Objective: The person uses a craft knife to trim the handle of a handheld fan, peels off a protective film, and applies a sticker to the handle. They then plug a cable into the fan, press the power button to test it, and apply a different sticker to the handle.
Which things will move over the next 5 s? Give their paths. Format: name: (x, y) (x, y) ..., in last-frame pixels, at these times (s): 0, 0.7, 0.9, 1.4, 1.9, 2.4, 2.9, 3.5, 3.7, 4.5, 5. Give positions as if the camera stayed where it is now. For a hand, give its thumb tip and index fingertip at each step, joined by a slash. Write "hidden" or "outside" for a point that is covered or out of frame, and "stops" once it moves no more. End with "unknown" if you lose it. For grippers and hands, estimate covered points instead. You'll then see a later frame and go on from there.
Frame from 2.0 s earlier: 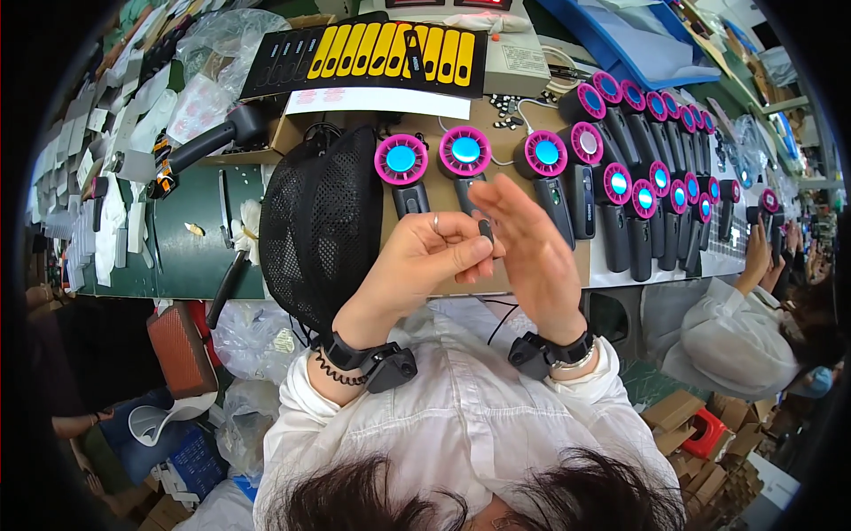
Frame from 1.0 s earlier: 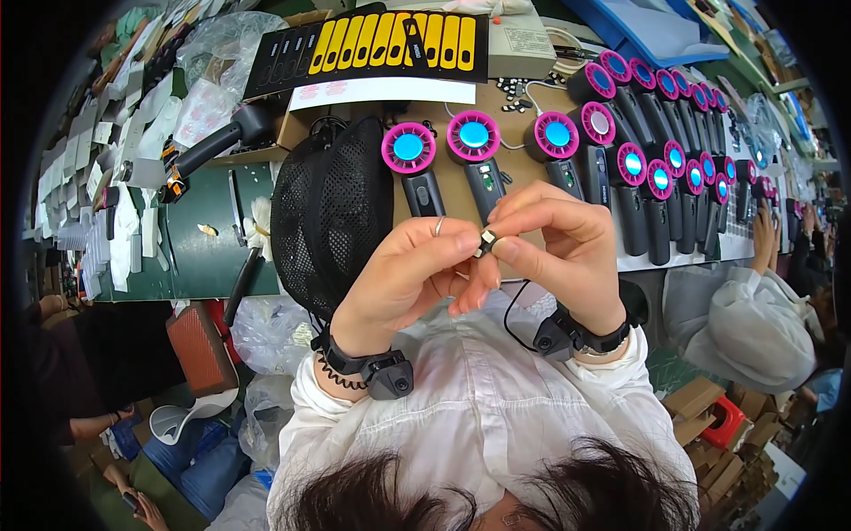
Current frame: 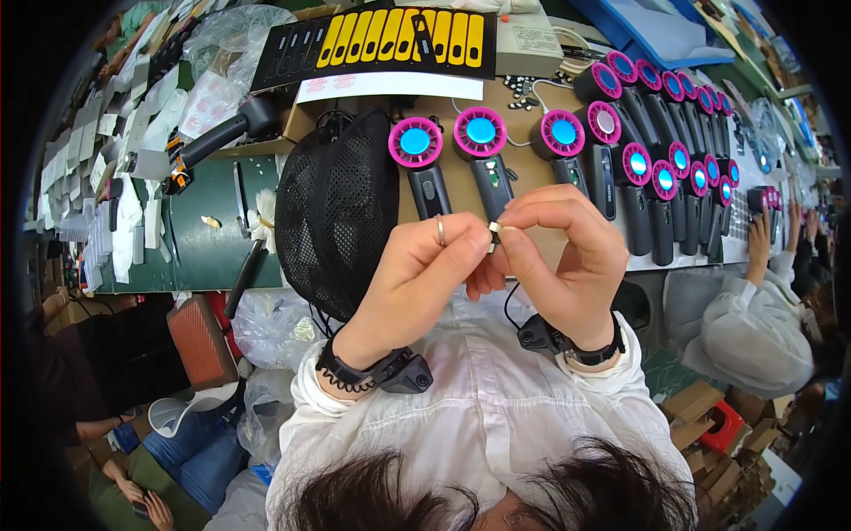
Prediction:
handheld fan with pink head and open handle: (564, 150) (564, 150) (564, 150) (564, 150) (564, 150) (564, 150) (564, 143) (564, 198) (556, 190) (560, 206) (560, 206)
small black oval button with white pads: (493, 236) (484, 239) (480, 226) (485, 218) (499, 220) (488, 205) (473, 191) (477, 192) (475, 194) (483, 203) (485, 196)
left hand: (478, 234)/(496, 262) (469, 224)/(499, 262) (466, 216)/(492, 245) (467, 214)/(490, 246) (486, 225)/(503, 252) (484, 220)/(488, 230) (470, 208)/(477, 206) (469, 211)/(477, 208) (467, 214)/(475, 211) (475, 220)/(483, 218) (480, 213)/(480, 216)
right hand: (514, 234)/(518, 223) (512, 238)/(513, 225) (503, 244)/(509, 230) (500, 237)/(505, 223) (510, 248)/(510, 235) (598, 90)/(593, 80) (568, 132)/(564, 108) (571, 216)/(569, 165) (562, 194)/(563, 154) (560, 132)/(560, 128) (558, 132)/(561, 130)

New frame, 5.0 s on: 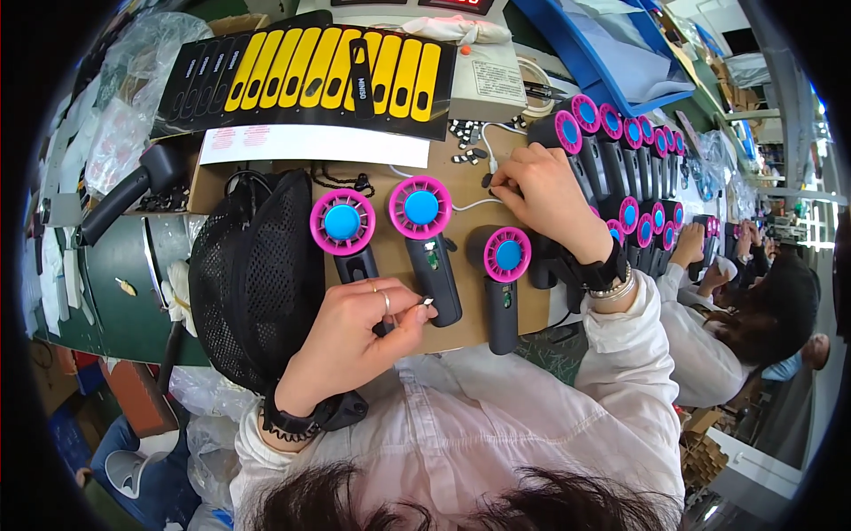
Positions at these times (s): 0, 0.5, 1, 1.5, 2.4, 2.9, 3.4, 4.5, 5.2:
small black oval button with white pads: (427, 303) (426, 291) (436, 300) (480, 274) (478, 178) (462, 187) stops
small black oval button with white pads: (487, 181) (487, 181) (481, 289) (500, 280) (563, 215) (537, 258) (545, 295) (425, 232) (431, 264)
left hand: (420, 315)/(419, 314) (420, 310)/(424, 314) (427, 324)/(438, 337) (473, 309)/(486, 305) (501, 193)/(486, 195) (519, 273)/(510, 268) (524, 302)/(527, 289) (421, 243)/(419, 253) (434, 276)/(435, 293)
right hand: (504, 188)/(507, 186) (510, 184)/(510, 182) (499, 306)/(496, 286) (514, 282)/(507, 271) (560, 218)/(561, 205) (537, 263)/(584, 240) (540, 297)/(600, 317) (470, 173)/(476, 159) (520, 184)/(523, 165)

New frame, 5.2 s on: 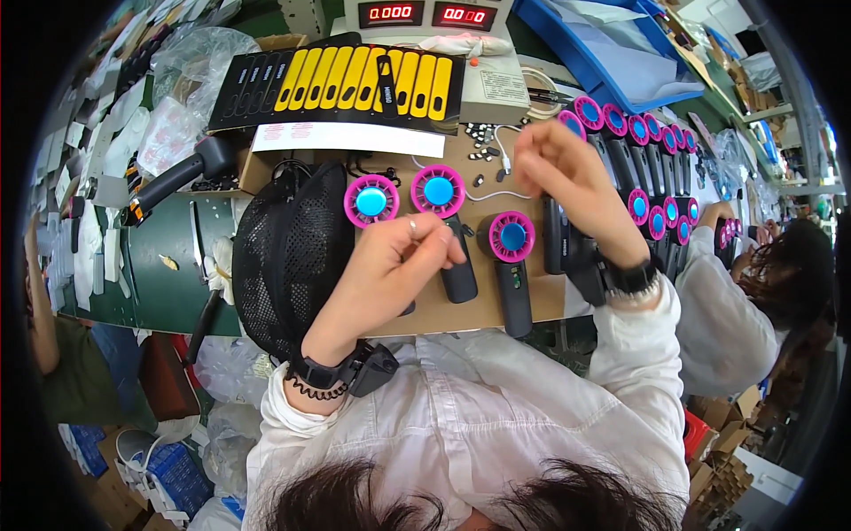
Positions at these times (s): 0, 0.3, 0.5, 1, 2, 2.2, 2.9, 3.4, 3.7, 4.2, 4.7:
small black oval button with white pads: (445, 226) (480, 258) (482, 266) (479, 266) (485, 271) (485, 273) (482, 273) (484, 277) (484, 281) (479, 303) (477, 307)
left hand: (448, 237)/(450, 257) (472, 268)/(472, 287) (474, 277)/(471, 293) (471, 281)/(466, 295) (473, 285)/(468, 302) (473, 284)/(470, 301) (474, 279)/(477, 307) (476, 286)/(477, 308) (474, 280)/(467, 315) (469, 285)/(446, 325) (469, 285)/(438, 325)
right hand: (523, 166)/(526, 150) (506, 265)/(505, 250) (500, 274)/(500, 262) (496, 273)/(499, 260) (509, 281)/(499, 254) (504, 283)/(489, 257) (503, 277)/(494, 263) (498, 285)/(492, 271) (502, 289)/(495, 275) (509, 300)/(500, 290) (502, 290)/(500, 291)

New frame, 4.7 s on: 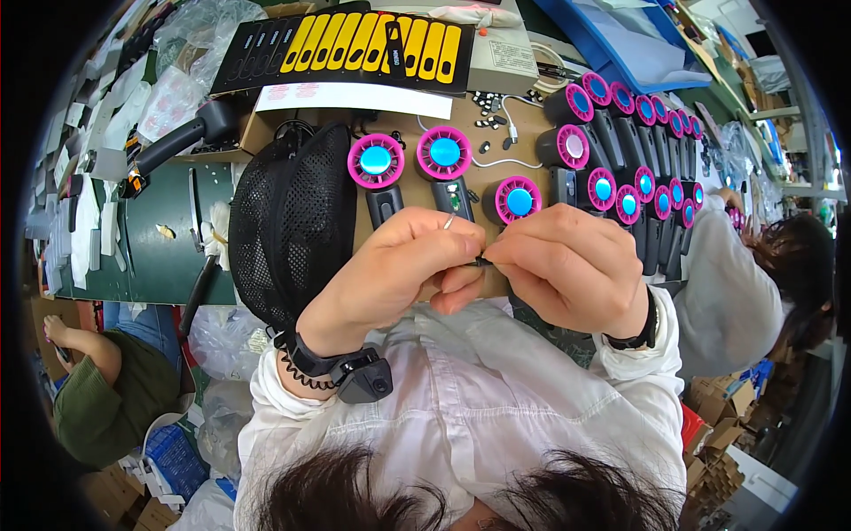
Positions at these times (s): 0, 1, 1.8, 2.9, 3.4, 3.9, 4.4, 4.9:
small black oval button with white pads: (483, 262) (486, 262) (494, 269) (498, 268) (498, 270) (498, 280) stops
left hand: (475, 237)/(442, 279) (476, 241)/(447, 286) (480, 259)/(454, 303) (482, 262)/(470, 305) (481, 268)/(469, 302) (484, 278)/(467, 306) (483, 287)/(466, 298) (486, 297)/(455, 305)
right hand: (509, 247)/(508, 244) (511, 251)/(511, 249) (541, 269)/(532, 256) (528, 285)/(517, 251) (509, 284)/(501, 248) (512, 281)/(507, 266) stops

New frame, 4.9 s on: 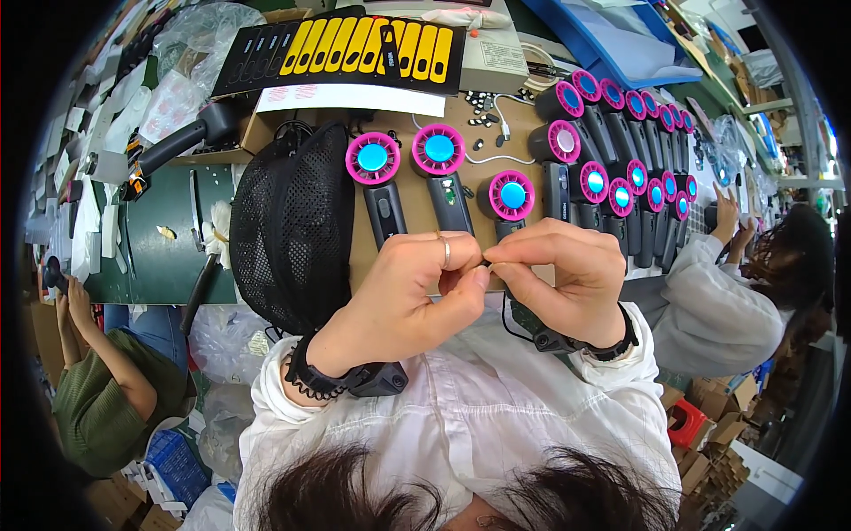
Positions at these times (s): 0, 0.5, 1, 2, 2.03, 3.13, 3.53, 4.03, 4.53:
small black oval button with white pads: (487, 267) (481, 270) (479, 271) (477, 270) (477, 271) (436, 292) (425, 297) (415, 291) (418, 287)
left hand: (480, 281)/(450, 290) (469, 282)/(440, 286) (469, 285)/(448, 285) (471, 285)/(452, 294) (471, 286)/(452, 295) (469, 295)/(457, 324) (416, 303)/(401, 315) (407, 296)/(397, 306) (406, 298)/(397, 300)
right hand: (507, 265)/(500, 253) (506, 267)/(503, 258) (496, 267)/(498, 259) (489, 266)/(491, 259) (489, 267)/(491, 259) (481, 295)/(479, 294) (517, 255)/(513, 244) (471, 262)/(462, 228) (510, 255)/(535, 198)

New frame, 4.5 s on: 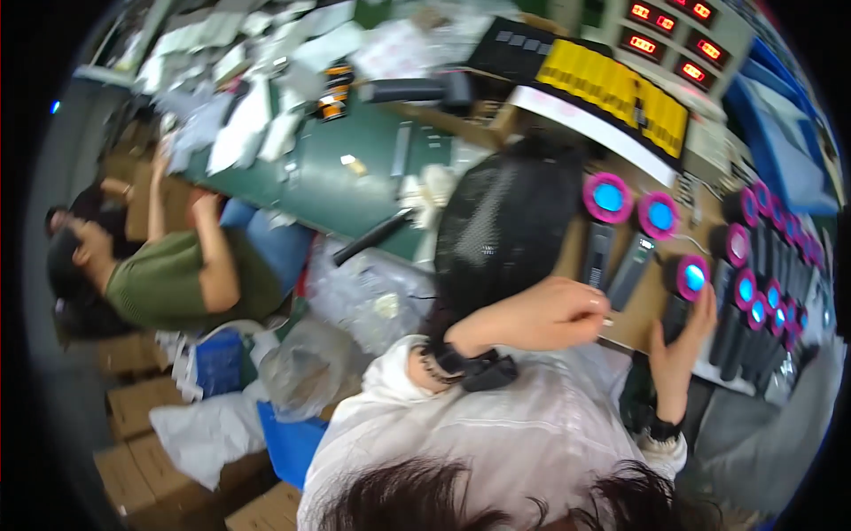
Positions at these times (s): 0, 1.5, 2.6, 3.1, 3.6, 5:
handheld fan with pink head and open handle: (644, 243) (644, 243) (644, 243) (644, 243) (649, 228) (672, 274)
small black oval button with white pads: (608, 321) (635, 341) (651, 308) (647, 311) (698, 306) (673, 293)
left hand: (596, 326)/(584, 325) (639, 328)/(623, 355) (648, 308)/(640, 317) (641, 316)/(642, 311) (643, 267)/(640, 228) (662, 322)/(655, 255)
right hand: (665, 323)/(705, 283) (643, 342)/(652, 336) (659, 317)/(654, 305) (652, 314)/(650, 307) (701, 308)/(701, 304) (681, 305)/(680, 297)

